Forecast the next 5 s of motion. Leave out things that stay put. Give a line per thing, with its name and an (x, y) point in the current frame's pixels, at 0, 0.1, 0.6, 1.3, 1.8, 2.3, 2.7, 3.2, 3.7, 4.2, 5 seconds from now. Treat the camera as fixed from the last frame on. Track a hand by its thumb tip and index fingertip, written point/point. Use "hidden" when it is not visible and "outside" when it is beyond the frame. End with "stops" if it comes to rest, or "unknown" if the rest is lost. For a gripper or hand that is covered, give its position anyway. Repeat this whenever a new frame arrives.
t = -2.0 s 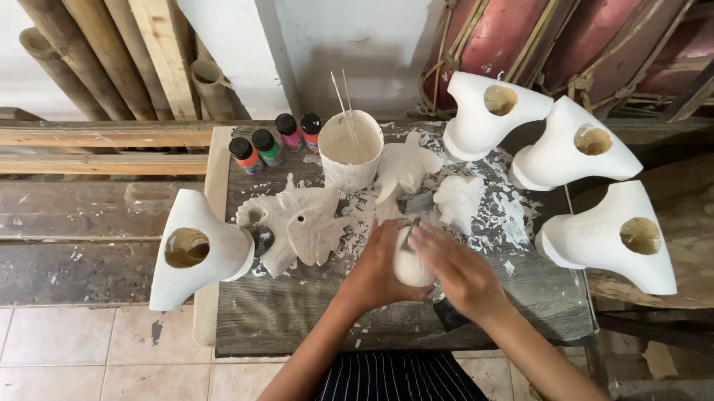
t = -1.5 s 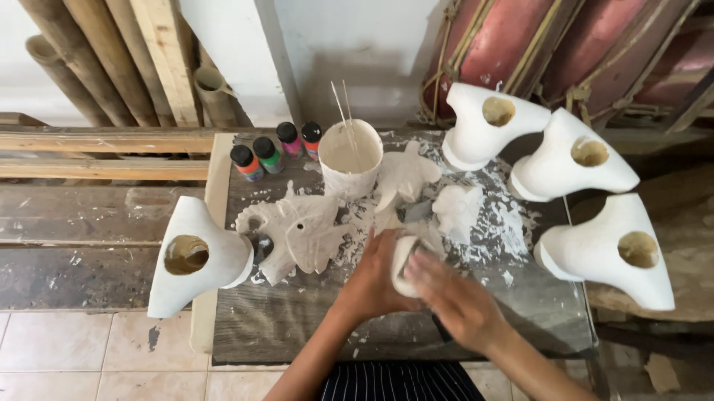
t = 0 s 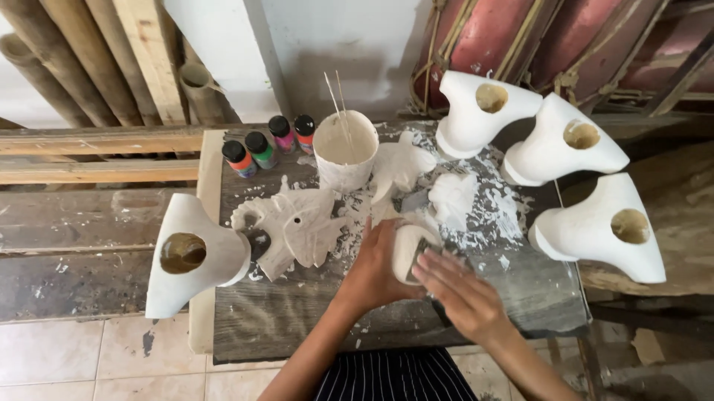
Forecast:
white plaster head sculpture: (412, 253) (414, 257) (410, 258) (411, 254) (410, 254) (420, 265) (422, 268) (411, 260) (416, 259) (406, 255) (402, 256)
small gray-green sandpaper piece: (419, 260) (422, 241) (404, 235) (423, 273) (489, 259) hidden hidden hidden hidden (450, 280) (450, 280)
left hand: (429, 296)/(409, 223) (431, 295)/(413, 222) (431, 296)/(409, 228) (428, 294)/(406, 223) (426, 283)/(405, 217) (381, 231)/(425, 228) (401, 267)/(412, 228) (366, 223)/(408, 227) (428, 315)/(409, 214) (417, 295)/(392, 218) (415, 297)/(393, 222)
right hand: (426, 276)/(418, 270) (443, 252)/(424, 244) (427, 253)/(405, 244) (436, 292)/(421, 280) (495, 273)/(498, 246) (407, 304)/(446, 234) (405, 304)/(428, 221) (404, 312)/(435, 227) (403, 296)/(448, 240) (396, 196)/(389, 149) (347, 146)/(341, 145)

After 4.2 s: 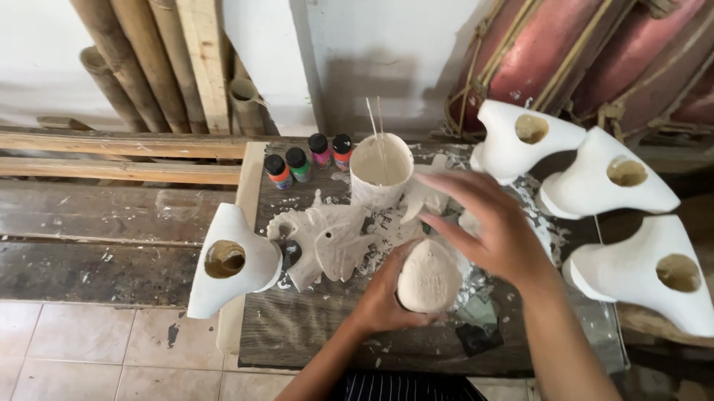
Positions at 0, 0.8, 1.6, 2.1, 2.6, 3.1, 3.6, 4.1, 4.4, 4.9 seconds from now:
thin white-coated paintbrush: hidden (381, 166) (501, 259) (489, 286) (482, 292) (492, 285) (496, 269) (513, 280) (465, 171) (377, 152)
right hand: (424, 222)/(419, 176) (377, 168)/(371, 166) (553, 260)/(536, 255) (532, 290)/(520, 287) (525, 290)/(511, 290) (533, 289)/(521, 287) (546, 280)/(530, 276) (561, 277)/(547, 277) (511, 171)/(495, 166) (380, 151)/(372, 150)

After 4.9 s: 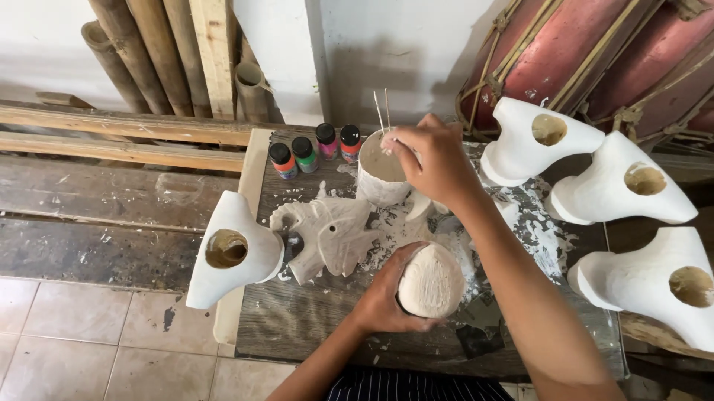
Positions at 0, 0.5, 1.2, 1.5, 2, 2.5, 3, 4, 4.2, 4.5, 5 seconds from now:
thin white-coated paintbrush: (389, 147) (519, 213) (510, 290) (509, 271) (511, 285) (512, 278) (504, 264) (518, 292) (514, 281) (513, 294) (509, 293)
right hand: (393, 147)/(385, 145) (586, 204)/(564, 205) (564, 280)/(543, 284) (569, 274)/(547, 275) (569, 279)/(546, 285) (569, 276)/(544, 277) (566, 271)/(541, 271) (577, 283)/(554, 291) (575, 280)/(550, 284) (574, 286)/(545, 293) (566, 289)/(540, 295)

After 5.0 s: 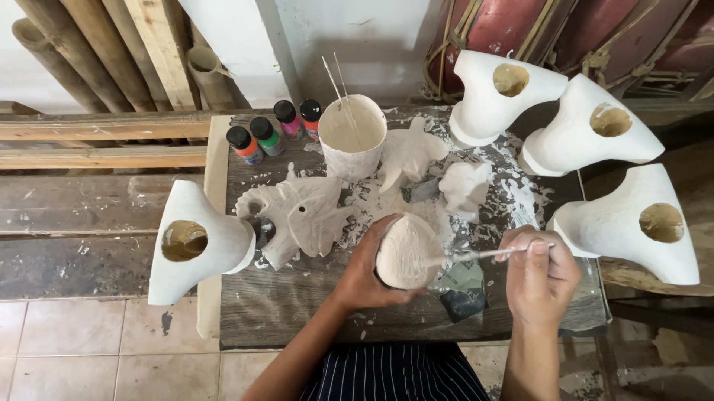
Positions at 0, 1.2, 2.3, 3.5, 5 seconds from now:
thin white-coated paintbrush: (486, 254) (373, 130) (486, 263) (479, 261) (393, 89)
right hand: (541, 243)/(516, 252) (397, 112)/(383, 118) (535, 252)/(516, 254) (521, 251)/(505, 253) (425, 71)/(411, 76)

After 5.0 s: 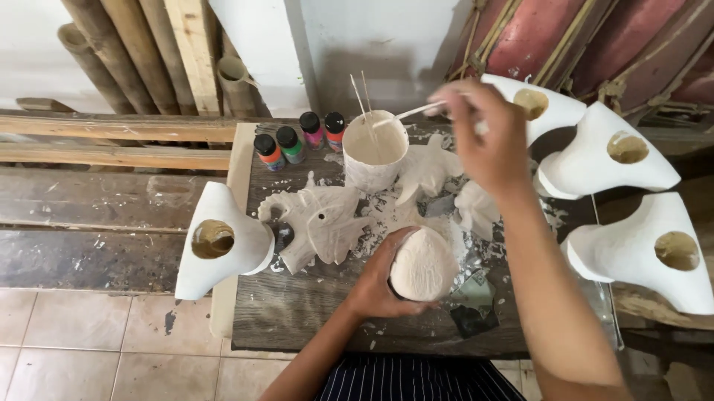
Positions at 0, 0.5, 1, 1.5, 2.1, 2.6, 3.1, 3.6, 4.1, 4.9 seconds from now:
thin white-coated paintbrush: (419, 109) (369, 148) (511, 195) (490, 273) (487, 267) (480, 293) (486, 284) (493, 275) (497, 259) (490, 277)
right hand: (451, 94)/(437, 97) (363, 145)/(371, 148) (573, 188)/(553, 189) (534, 276)/(518, 270) (542, 279)/(525, 269) (519, 292)/(502, 285) (528, 290)/(510, 283) (546, 279)/(528, 274) (550, 269)/(532, 263) (539, 272)/(522, 276)

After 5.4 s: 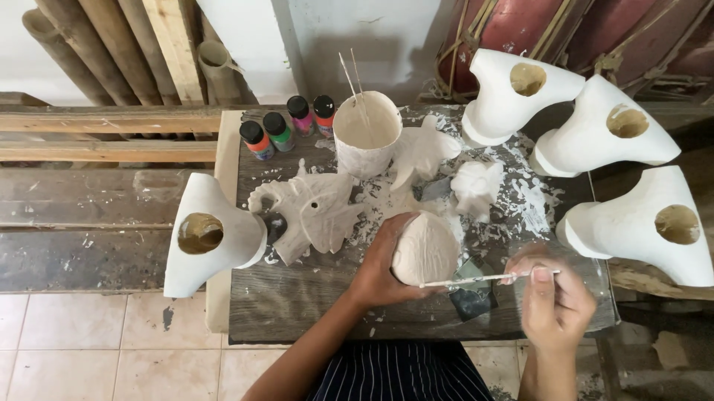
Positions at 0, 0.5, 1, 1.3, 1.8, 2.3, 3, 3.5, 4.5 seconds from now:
thin white-coated paintbrush: (490, 278) (498, 268) (498, 256) (496, 238) (500, 235) (505, 239) (514, 237) (509, 264) (498, 262)
right hand: (536, 272)/(522, 270) (549, 261)/(532, 263) (552, 243)/(530, 253) (552, 239)/(537, 238) (560, 236)/(538, 237) (564, 238)/(543, 238) (569, 237)/(547, 238) (563, 256)/(542, 263) (552, 260)/(530, 260)

